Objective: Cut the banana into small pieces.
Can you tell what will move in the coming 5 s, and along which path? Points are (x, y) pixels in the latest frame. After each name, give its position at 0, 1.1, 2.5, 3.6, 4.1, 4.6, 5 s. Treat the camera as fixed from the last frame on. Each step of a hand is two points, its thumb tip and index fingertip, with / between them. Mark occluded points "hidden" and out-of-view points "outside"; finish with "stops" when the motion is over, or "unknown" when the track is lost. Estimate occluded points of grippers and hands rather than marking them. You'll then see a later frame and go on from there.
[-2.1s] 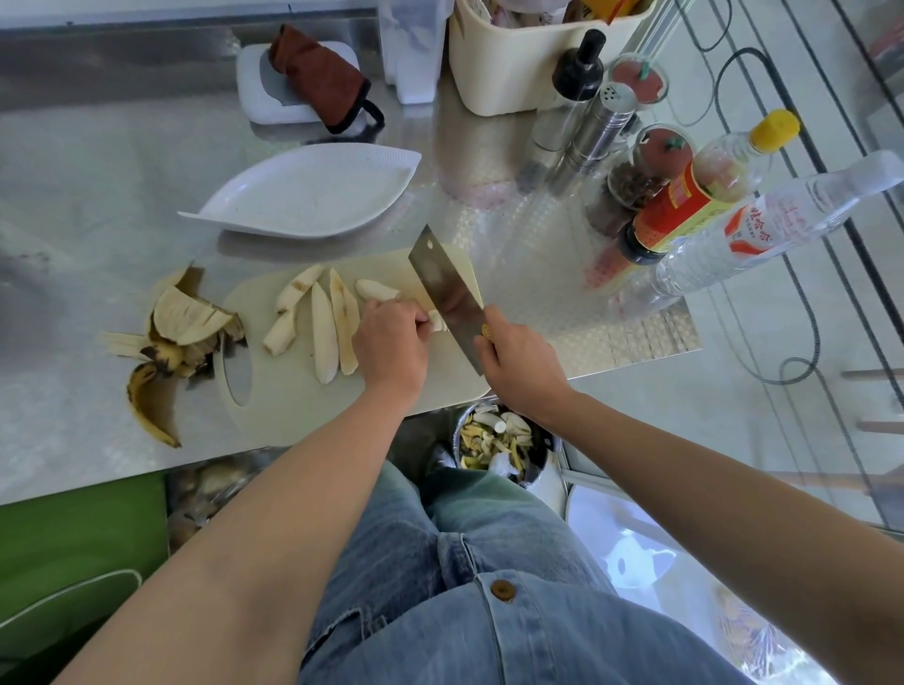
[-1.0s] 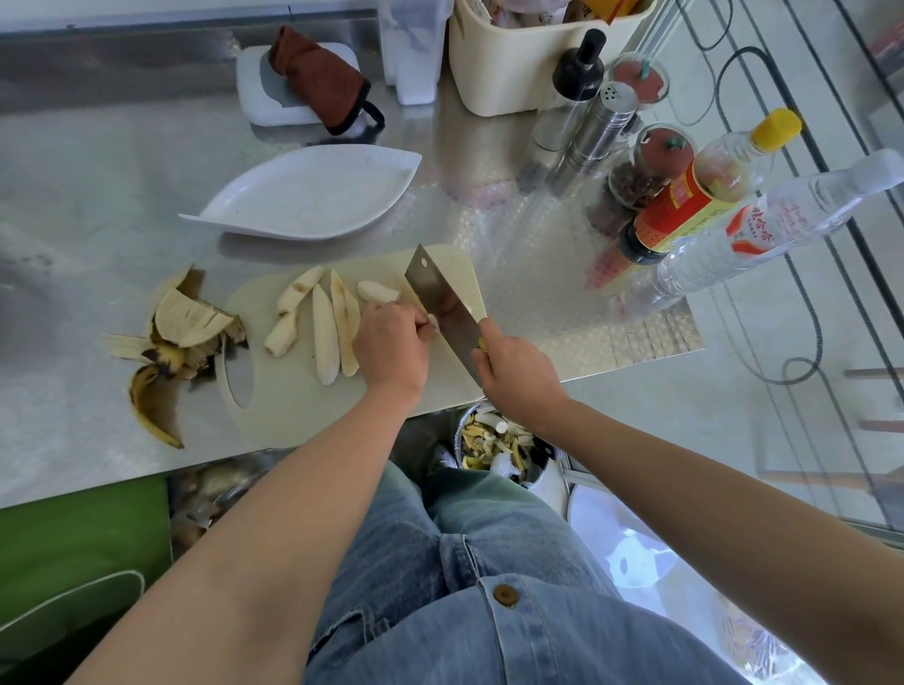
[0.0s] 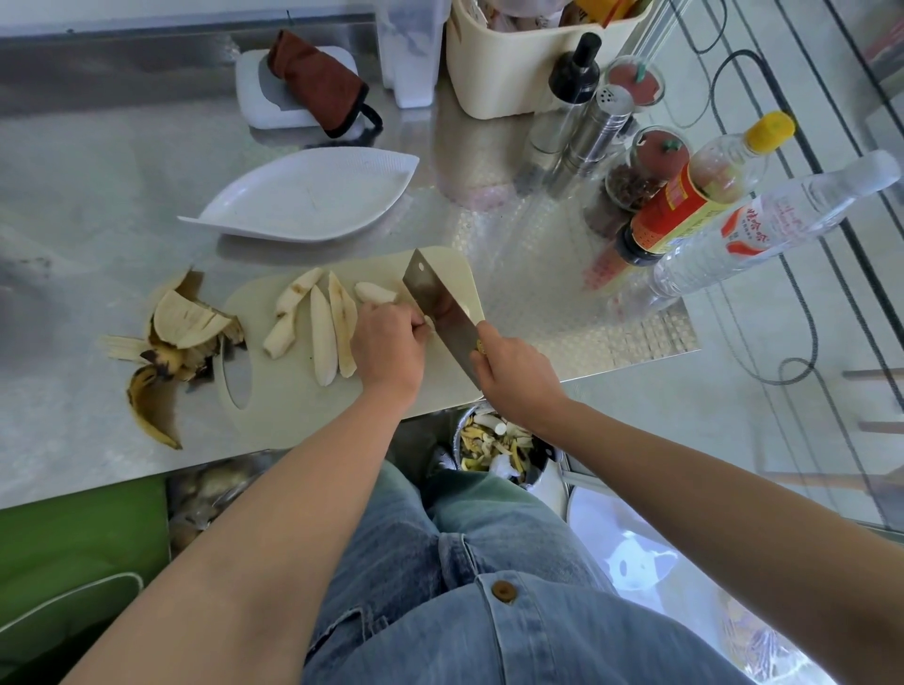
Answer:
steel kitchen cleaver: (448, 315) (453, 321) (478, 300) (470, 276) (466, 261) (470, 284) (474, 266)
short peeled banana piece with rounded tip: (374, 292) (374, 292) (374, 292) (387, 301) (386, 300) (383, 299) (393, 298)
left hand: (422, 319)/(420, 320) (419, 320)/(422, 320) (410, 319)/(408, 318) (401, 329)/(382, 273) (402, 330)/(381, 274) (379, 319)/(383, 279) (394, 302)/(388, 282)
right hand: (476, 346)/(480, 340) (482, 355)/(486, 352) (513, 327)/(530, 334) (511, 261)/(515, 261) (511, 249)/(514, 251) (516, 274)/(515, 273) (522, 285)/(533, 292)

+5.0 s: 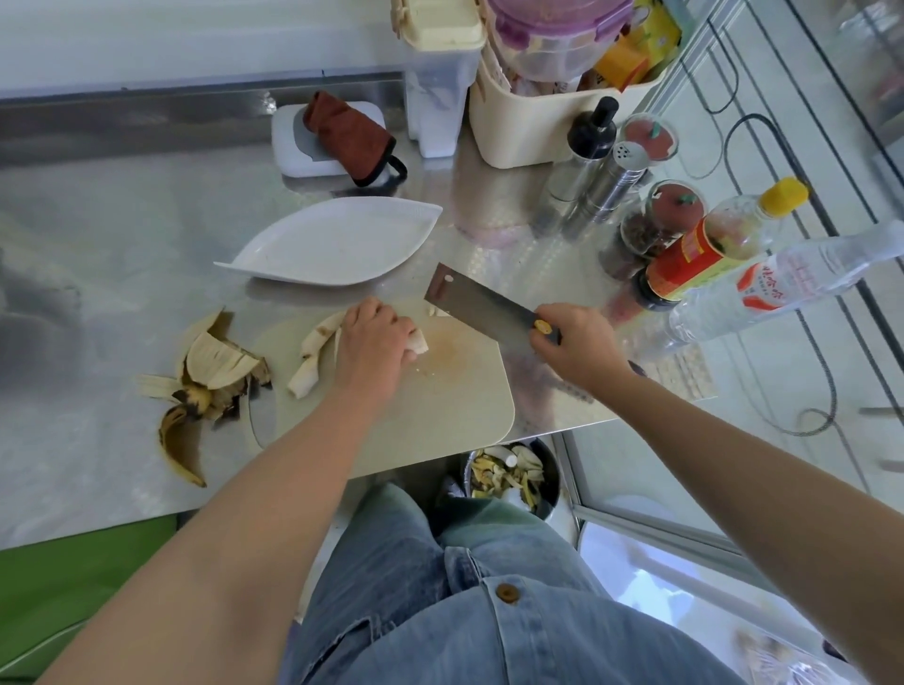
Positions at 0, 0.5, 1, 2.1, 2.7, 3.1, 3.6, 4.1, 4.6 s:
steel kitchen cleaver: (494, 314) (470, 368) (462, 373) (466, 366) (464, 365) (461, 369) (458, 365) (457, 361) (457, 376)
short peeled banana piece with rounded tip: (415, 342) (440, 381) (439, 390) (448, 388) (450, 388) (446, 388) stops
left hand: (415, 345)/(410, 325) (443, 392)/(427, 371) (432, 404)/(425, 383) (441, 393)/(438, 376) (440, 394)/(436, 379) (441, 394)/(437, 378) (440, 395)/(429, 384) stops
right hand: (541, 332)/(552, 341) (510, 392)/(518, 404) (491, 394)/(496, 387) (497, 390)/(495, 379) (497, 391)/(499, 389) (493, 392)/(494, 388) (489, 392)/(495, 393) (489, 390)/(493, 390) (484, 399)/(493, 400)

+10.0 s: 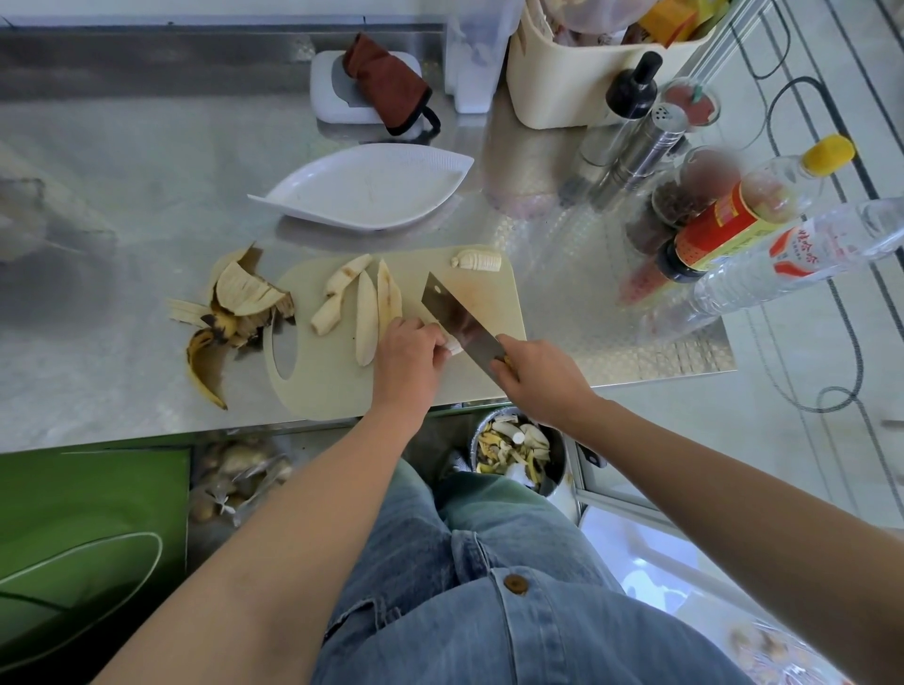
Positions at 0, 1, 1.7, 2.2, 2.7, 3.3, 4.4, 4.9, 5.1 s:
short peeled banana piece with rounded tip: (452, 345) (451, 345) (452, 345) (452, 347) (451, 347) (451, 348) (466, 333) stops

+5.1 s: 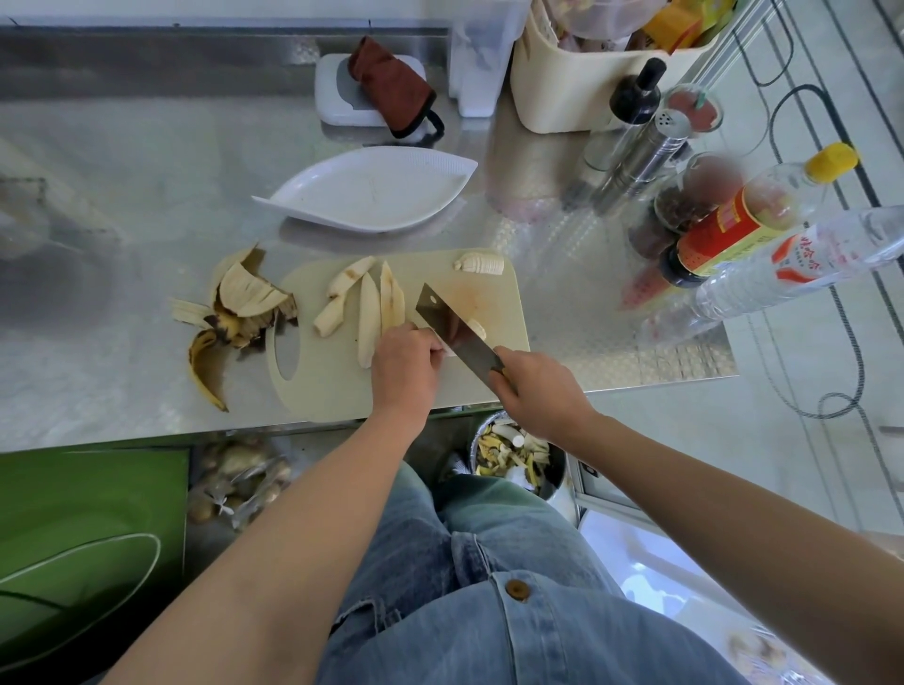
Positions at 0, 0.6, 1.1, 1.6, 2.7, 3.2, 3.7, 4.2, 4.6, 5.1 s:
steel kitchen cleaver: (463, 339) (464, 346) (464, 345) (484, 327) (495, 333) (478, 310) (468, 274) (467, 273) (466, 282) (491, 273)
short peeled banana piece with rounded tip: (472, 332) (471, 332) (471, 332) (458, 343) (461, 335) (449, 308) (439, 259) stops
left hand: (440, 348)/(439, 348) (441, 349)/(439, 347) (440, 348)/(440, 348) (434, 349)/(433, 348) (418, 332)/(378, 250) (417, 336)/(343, 259) (409, 329)/(339, 263) (409, 330)/(338, 262) (408, 328)/(339, 261) (418, 319)/(373, 278)
right hand: (492, 368)/(502, 377) (492, 371)/(499, 379) (493, 371)/(498, 379) (512, 355)/(520, 367) (527, 322)/(523, 315) (510, 295)/(513, 290) (504, 271)/(518, 274) (503, 271)/(519, 275) (501, 276)/(514, 278) (517, 294)/(534, 306)

